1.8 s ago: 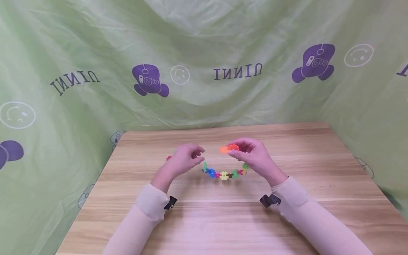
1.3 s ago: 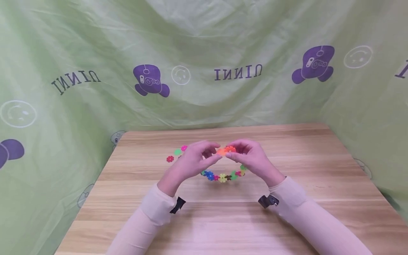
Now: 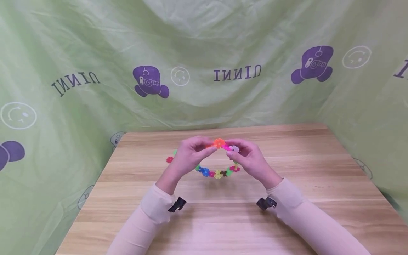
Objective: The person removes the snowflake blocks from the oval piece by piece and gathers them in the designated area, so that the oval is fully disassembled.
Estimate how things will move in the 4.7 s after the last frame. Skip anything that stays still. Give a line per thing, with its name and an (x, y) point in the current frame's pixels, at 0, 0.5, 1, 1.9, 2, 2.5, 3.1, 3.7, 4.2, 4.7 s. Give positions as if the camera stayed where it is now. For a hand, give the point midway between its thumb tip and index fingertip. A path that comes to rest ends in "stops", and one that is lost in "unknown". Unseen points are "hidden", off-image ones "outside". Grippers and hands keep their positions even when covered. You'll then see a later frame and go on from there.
curved chain of multicolored snowflake blocks: (227, 174) (228, 174) (231, 172) (231, 178) (232, 177) (232, 176) (234, 179) (235, 179) (235, 178) (237, 175)
orange snowflake block: (211, 147) (210, 145) (201, 147) (174, 158) (173, 159) (175, 164) (173, 167) stops
left hand: (216, 149) (214, 148) (206, 149) (178, 159) (177, 160) (176, 163) (191, 150) (218, 145) (222, 144) (222, 145)

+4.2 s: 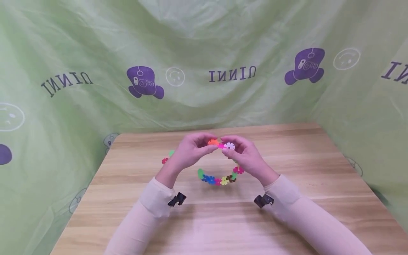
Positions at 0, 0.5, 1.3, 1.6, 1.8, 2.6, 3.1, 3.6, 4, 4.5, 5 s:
curved chain of multicolored snowflake blocks: (232, 178) (233, 175) (228, 172) (228, 171) (228, 171) (226, 173) (228, 172) (226, 172) stops
orange snowflake block: (214, 143) (213, 143) (208, 145) (209, 145) (209, 145) (206, 147) (192, 145) (184, 161) (185, 170) stops
left hand: (218, 145) (218, 145) (213, 147) (214, 147) (214, 148) (212, 150) (197, 145) (188, 161) (188, 167) (201, 147) (214, 148)

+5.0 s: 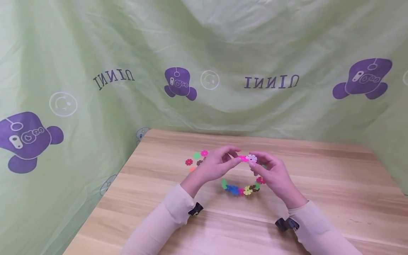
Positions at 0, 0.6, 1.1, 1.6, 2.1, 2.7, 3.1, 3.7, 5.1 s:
curved chain of multicolored snowflake blocks: (253, 189) (251, 186) (250, 172) (253, 173) (252, 175) (252, 176) (255, 178) (253, 182) (252, 182)
pink snowflake block: (244, 158) (239, 154) (241, 139) (245, 139) (244, 140) (239, 144) (222, 152) (218, 159) hidden
white snowflake block: (252, 159) (249, 154) (251, 140) (253, 139) (253, 139) (256, 140) (255, 143) (253, 147) (251, 148)
left hand: (242, 157) (247, 157) (248, 144) (249, 142) (249, 143) (244, 141) (226, 148) (221, 161) (246, 146)
right hand: (251, 160) (250, 156) (252, 145) (256, 144) (255, 146) (258, 142) (258, 146) (257, 151) (256, 154)

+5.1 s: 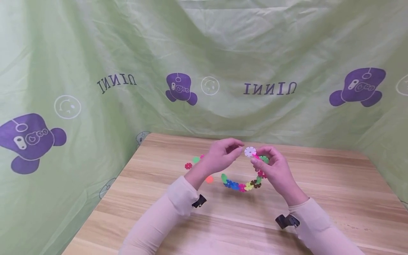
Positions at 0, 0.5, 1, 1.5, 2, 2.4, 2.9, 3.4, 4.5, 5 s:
white snowflake block: (250, 152) (247, 154) (243, 151) (242, 152) (241, 153) (235, 153) (226, 165) (221, 171) stops
pink snowflake block: (256, 157) (253, 159) (250, 156) (250, 156) (250, 155) (249, 156) (247, 156) (247, 158) (246, 160) (243, 160)
green snowflake block: (264, 160) (261, 162) (258, 157) (258, 156) (258, 157) (258, 158) (257, 160) (256, 161) (256, 162) (252, 162)
left hand: (245, 150) (253, 155) (250, 154) (247, 155) (246, 155) (240, 155) (228, 164) (225, 170) (230, 154) (244, 156)
right hand: (255, 157) (252, 161) (252, 157) (253, 158) (253, 158) (254, 159) (253, 161) (253, 162) (251, 164) (248, 164)

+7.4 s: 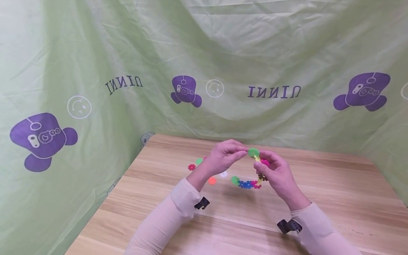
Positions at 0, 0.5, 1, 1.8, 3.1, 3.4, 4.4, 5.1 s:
pink snowflake block: (240, 153) (235, 154) (225, 177) (223, 182) stops
green snowflake block: (253, 153) (253, 153) (255, 154) (251, 156) (245, 159) (244, 158) (230, 148) (194, 150)
left hand: (248, 154) (241, 158) (230, 182) (234, 166) (246, 165) (245, 164) (232, 147) (197, 149)

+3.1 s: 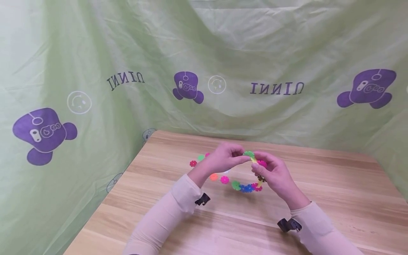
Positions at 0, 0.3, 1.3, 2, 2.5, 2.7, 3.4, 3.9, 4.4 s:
curved chain of multicolored snowflake blocks: (258, 186) (258, 186) (260, 188) (262, 188) (264, 187) (265, 187) (263, 189) (263, 185) (268, 185)
green snowflake block: (249, 154) (248, 154) (233, 144) (196, 146) stops
left hand: (248, 162) (247, 160) (235, 144) (198, 146) (199, 144) (209, 142) (251, 170) (247, 161) (249, 162)

